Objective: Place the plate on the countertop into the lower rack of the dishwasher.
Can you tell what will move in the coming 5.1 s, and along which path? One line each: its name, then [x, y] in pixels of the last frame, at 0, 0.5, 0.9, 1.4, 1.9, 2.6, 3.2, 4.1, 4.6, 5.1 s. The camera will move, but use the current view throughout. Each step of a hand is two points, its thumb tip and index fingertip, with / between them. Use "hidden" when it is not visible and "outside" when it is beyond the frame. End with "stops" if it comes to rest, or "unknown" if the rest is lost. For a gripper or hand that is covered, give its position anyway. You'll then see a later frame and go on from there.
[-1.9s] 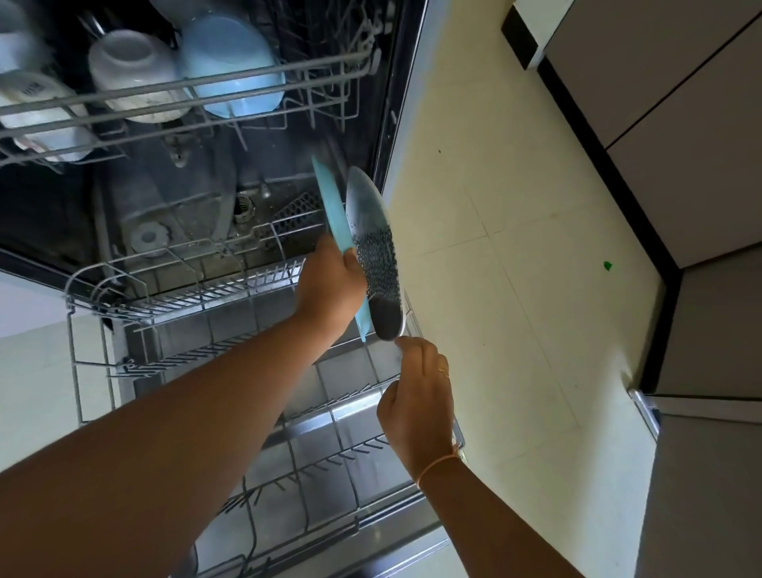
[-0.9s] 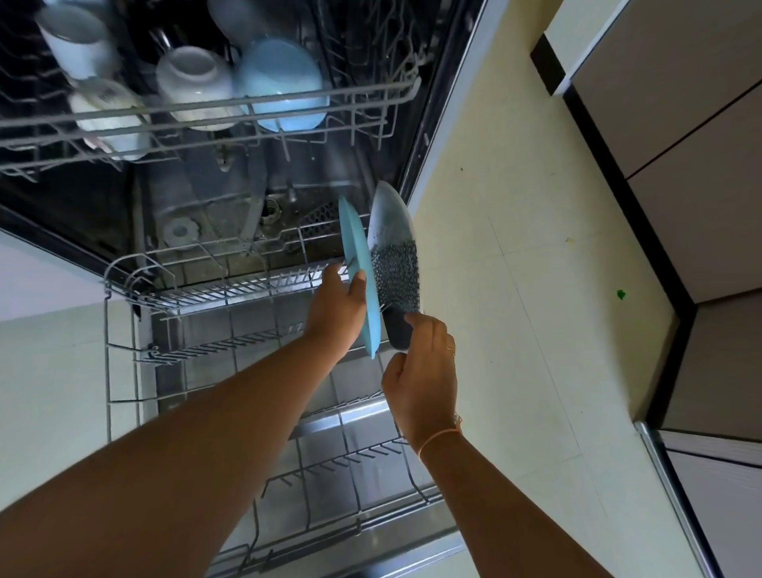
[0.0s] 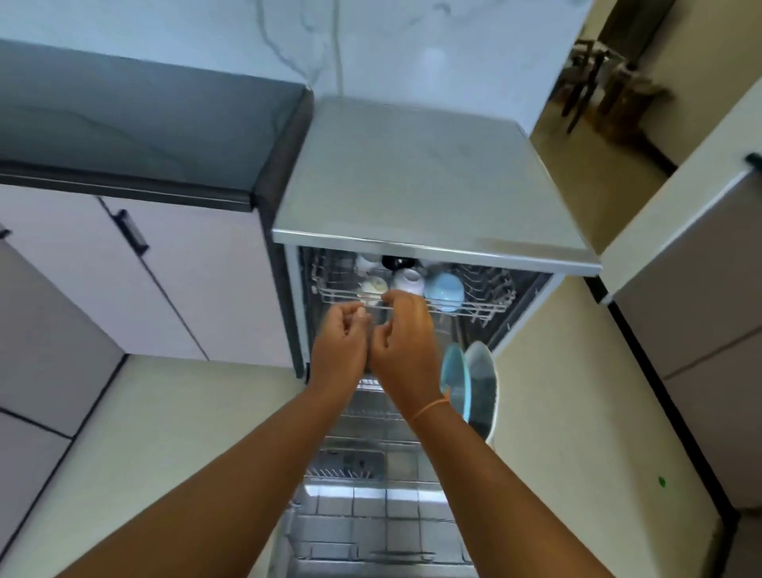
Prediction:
yellow plate: hidden outside outside outside outside outside outside outside outside [87, 184]
left hand: [360, 306]/[366, 305] outside outside outside outside outside outside outside outside [50, 124]/[71, 122]
right hand: [386, 325]/[381, 302] [35, 276]/[34, 235] outside outside outside outside outside outside outside [89, 128]/[107, 120]

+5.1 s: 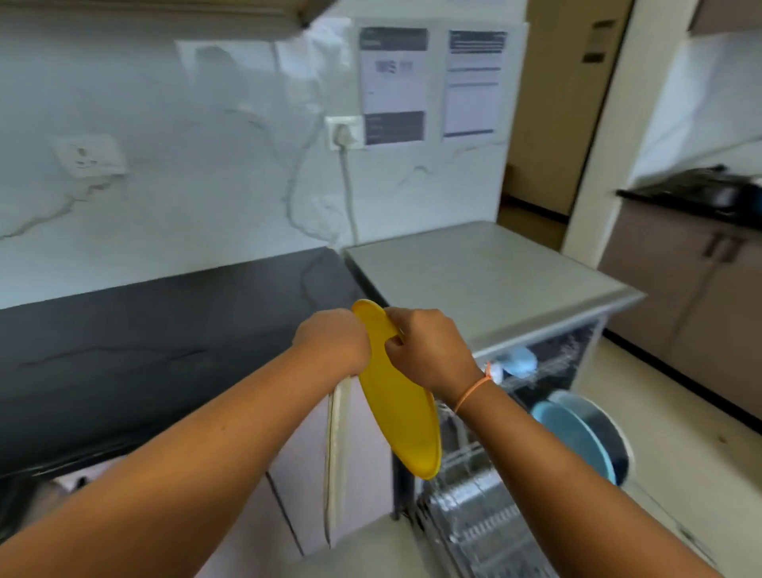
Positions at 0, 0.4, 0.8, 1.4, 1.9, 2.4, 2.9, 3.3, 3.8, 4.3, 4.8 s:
white plate: [338, 441] [543, 487] [577, 471] [572, 438] [545, 449] [545, 446] [543, 453] [542, 450] [539, 450] [538, 453] [544, 460]
yellow plate: [396, 389] [605, 460] [635, 460] [596, 432] [563, 443] [557, 442] [549, 453] stops
left hand: [361, 353]/[356, 345] [549, 407]/[531, 385] [572, 426]/[552, 410] [568, 416]/[553, 413] [549, 433]/[535, 425] [548, 430]/[537, 424] [547, 435]/[533, 428] [547, 434]/[534, 428] [545, 438]/[529, 432] [549, 441]/[533, 434] [564, 453]/[557, 454]
right hand: [407, 342]/[399, 331] [625, 417]/[598, 391] [652, 420]/[629, 389] [608, 412]/[597, 394] [575, 425]/[566, 407] [571, 426]/[563, 409] [561, 437]/[555, 416] [557, 442]/[554, 415] [576, 434]/[572, 428] [589, 443]/[580, 437] [588, 450]/[579, 442]

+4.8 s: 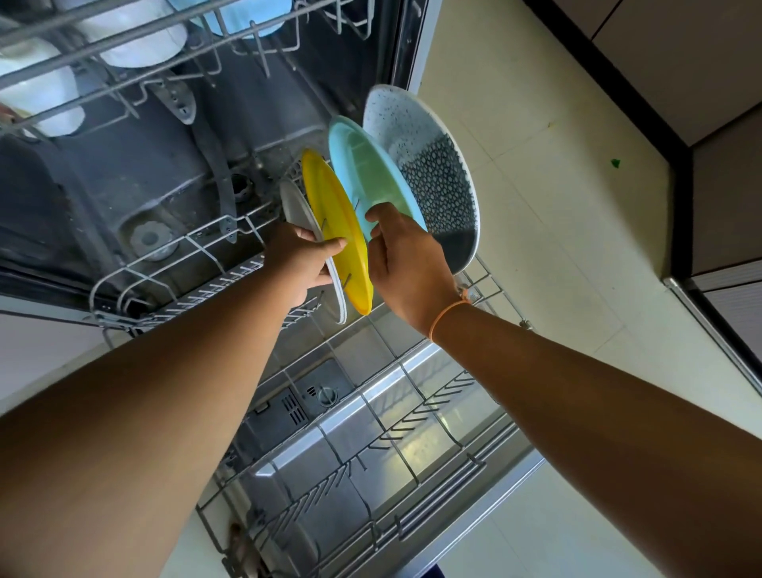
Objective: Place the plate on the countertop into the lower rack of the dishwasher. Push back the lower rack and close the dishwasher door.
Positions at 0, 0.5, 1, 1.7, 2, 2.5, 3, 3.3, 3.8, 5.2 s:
teal plate: [375, 188] [375, 188] [375, 188] [375, 188] [375, 188] [318, 140] [261, 71] [244, 60] [248, 55] [248, 55]
white plate: [317, 248] [323, 246] [324, 248] [324, 248] [324, 248] [240, 185] [183, 122] [168, 108] [175, 105] [175, 105]
yellow plate: [338, 226] [338, 226] [338, 226] [338, 226] [338, 226] [270, 171] [211, 100] [195, 77] [200, 85] [200, 85]
large wire dishwasher rack: [319, 372] [319, 372] [319, 372] [327, 378] [324, 385] [256, 280] [197, 191] [182, 168] [195, 210] [195, 210]
left hand: [345, 238]/[326, 243] [349, 241]/[316, 232] [343, 281]/[319, 267] [415, 483]/[417, 478] [419, 516]/[424, 508] [307, 347]/[320, 343] [241, 248]/[250, 239] [216, 220]/[211, 179] [252, 267]/[223, 221] outside/[419, 505]
right hand: [379, 235]/[370, 213] [395, 252]/[389, 243] [402, 296]/[397, 280] [423, 489]/[429, 483] [423, 478]/[449, 493] [325, 323]/[334, 320] [298, 272]/[255, 209] [265, 237]/[228, 170] [265, 263]/[246, 210] [463, 528]/[440, 492]

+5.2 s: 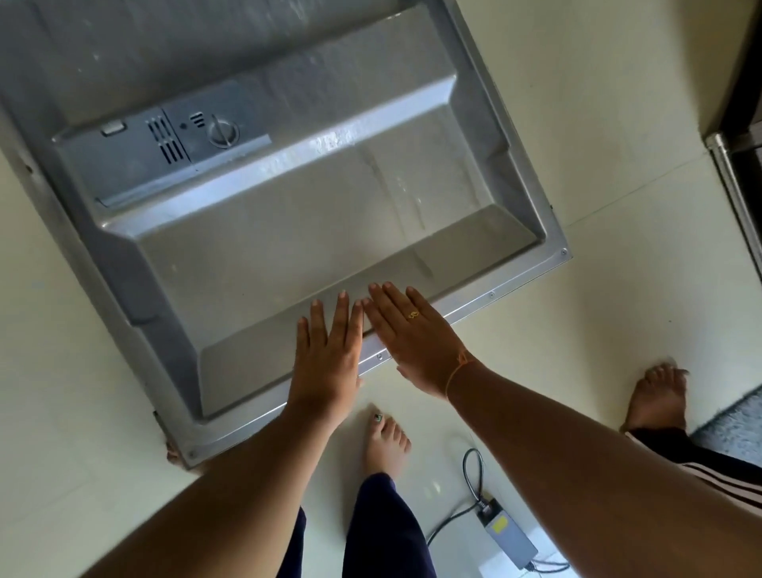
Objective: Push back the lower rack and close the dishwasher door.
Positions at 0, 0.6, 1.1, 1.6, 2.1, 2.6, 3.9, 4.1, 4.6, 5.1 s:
steel dishwasher door: [280, 179] [277, 162] [246, 34] hidden hidden hidden hidden hidden hidden hidden
left hand: [356, 405]/[346, 317] [360, 372]/[354, 289] [346, 456]/[352, 264] unknown
right hand: [397, 343]/[377, 303] [395, 344]/[381, 291] [477, 353]/[408, 238] unknown

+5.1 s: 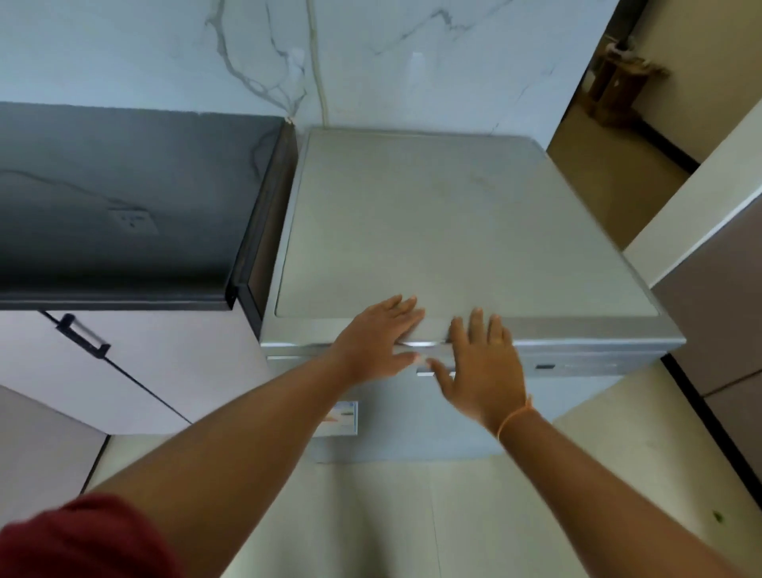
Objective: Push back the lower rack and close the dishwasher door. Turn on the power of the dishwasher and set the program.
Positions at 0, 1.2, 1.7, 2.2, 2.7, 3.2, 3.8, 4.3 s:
left hand: [415, 345]/[420, 300] [265, 160]/[264, 149] [265, 134]/[270, 125] [263, 125]/[272, 125] [261, 123]/[272, 121] [269, 131]/[273, 126] [272, 177]/[281, 164] [277, 256]/[303, 243]
right hand: [436, 360]/[465, 339] [282, 198]/[286, 199] [289, 175]/[290, 179] [303, 52]/[307, 19] outside [311, 29]/outside [279, 194]/[288, 177] [294, 269]/[301, 263]

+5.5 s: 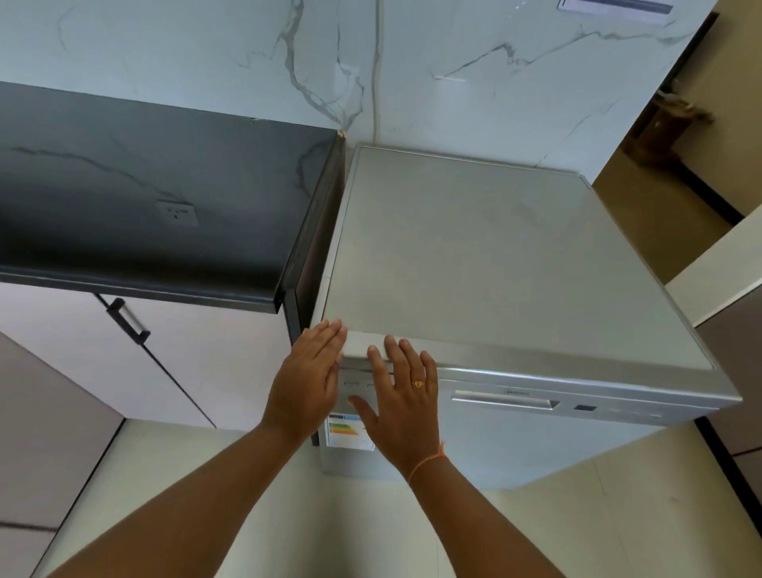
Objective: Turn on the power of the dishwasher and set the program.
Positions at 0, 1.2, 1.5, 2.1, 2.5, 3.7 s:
left hand: [347, 352]/[340, 332] [328, 357]/[342, 341] stops
right hand: [353, 392]/[377, 348] [355, 379]/[377, 345] [362, 384]/[382, 350] [341, 417]/[348, 391] [346, 415]/[355, 386] [343, 446]/[350, 420]

